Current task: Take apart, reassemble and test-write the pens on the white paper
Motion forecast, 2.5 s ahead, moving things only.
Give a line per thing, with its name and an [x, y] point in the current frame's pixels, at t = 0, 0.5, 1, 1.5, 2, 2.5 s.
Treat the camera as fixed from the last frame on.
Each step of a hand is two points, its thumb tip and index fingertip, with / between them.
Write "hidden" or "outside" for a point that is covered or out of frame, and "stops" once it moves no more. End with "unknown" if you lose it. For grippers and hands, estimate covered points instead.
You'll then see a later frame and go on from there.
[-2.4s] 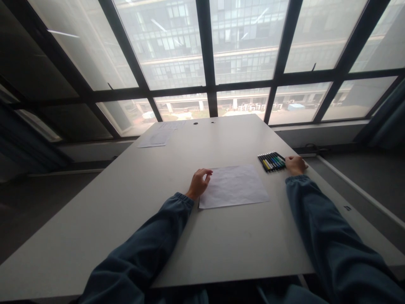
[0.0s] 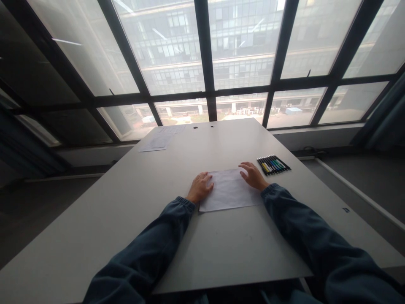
bunch of colored pens: [273, 165] [271, 163] [272, 162] [272, 160] [236, 157] [161, 182]
left hand: [212, 183]/[212, 177] [212, 183]/[213, 176] [212, 183]/[212, 176] [211, 183]/[212, 176] [218, 174]/[214, 163] [177, 182]/[177, 181]
right hand: [241, 172]/[237, 167] [257, 166]/[267, 155] [266, 165]/[276, 155] [272, 168]/[276, 161] [234, 165]/[235, 154] [167, 195]/[164, 185]

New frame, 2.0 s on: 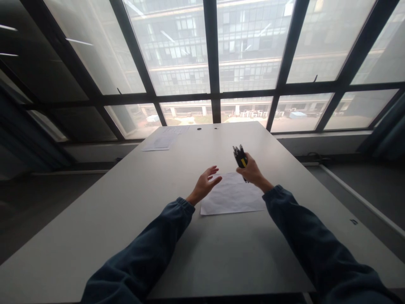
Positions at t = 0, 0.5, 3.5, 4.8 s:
bunch of colored pens: [241, 160] [163, 184] [159, 186] hidden
left hand: [221, 177]/[218, 166] [180, 183]/[180, 182] [161, 184]/[163, 176] [234, 215]/[243, 204]
right hand: [238, 168]/[239, 157] [169, 196]/[167, 185] [183, 180]/[174, 188] unknown

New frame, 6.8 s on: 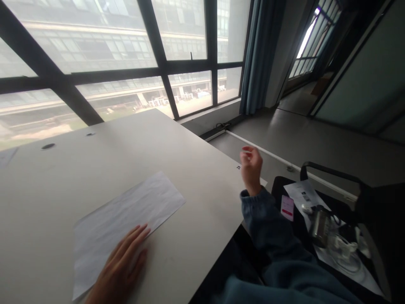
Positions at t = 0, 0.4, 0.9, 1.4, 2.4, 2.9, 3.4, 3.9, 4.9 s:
blue and black pen: hidden hidden hidden hidden hidden outside outside [1, 298] [92, 232]
left hand: [144, 253]/[150, 231] [129, 251]/[134, 229] [95, 246]/[96, 230] [91, 253]/[92, 234] outside outside unknown
right hand: [234, 154]/[232, 150] [153, 184]/[151, 178] [144, 208]/[144, 201] [136, 220]/[138, 209] [127, 240]/[118, 228] [131, 233]/[122, 223] [138, 226]/[129, 215] [140, 226]/[130, 216] [119, 225]/[116, 223]

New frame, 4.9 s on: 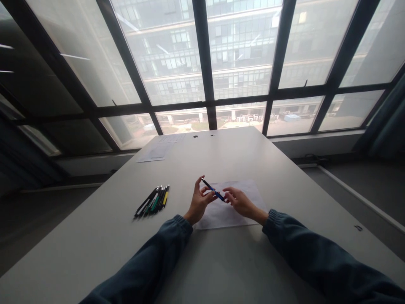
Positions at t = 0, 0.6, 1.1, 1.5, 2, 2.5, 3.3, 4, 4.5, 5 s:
blue and black pen: [214, 190] [221, 185] stops
left hand: [215, 192]/[204, 177] [210, 189]/[208, 186] stops
right hand: [225, 196]/[222, 193] [234, 184]/[234, 183] [236, 183]/[236, 182] stops

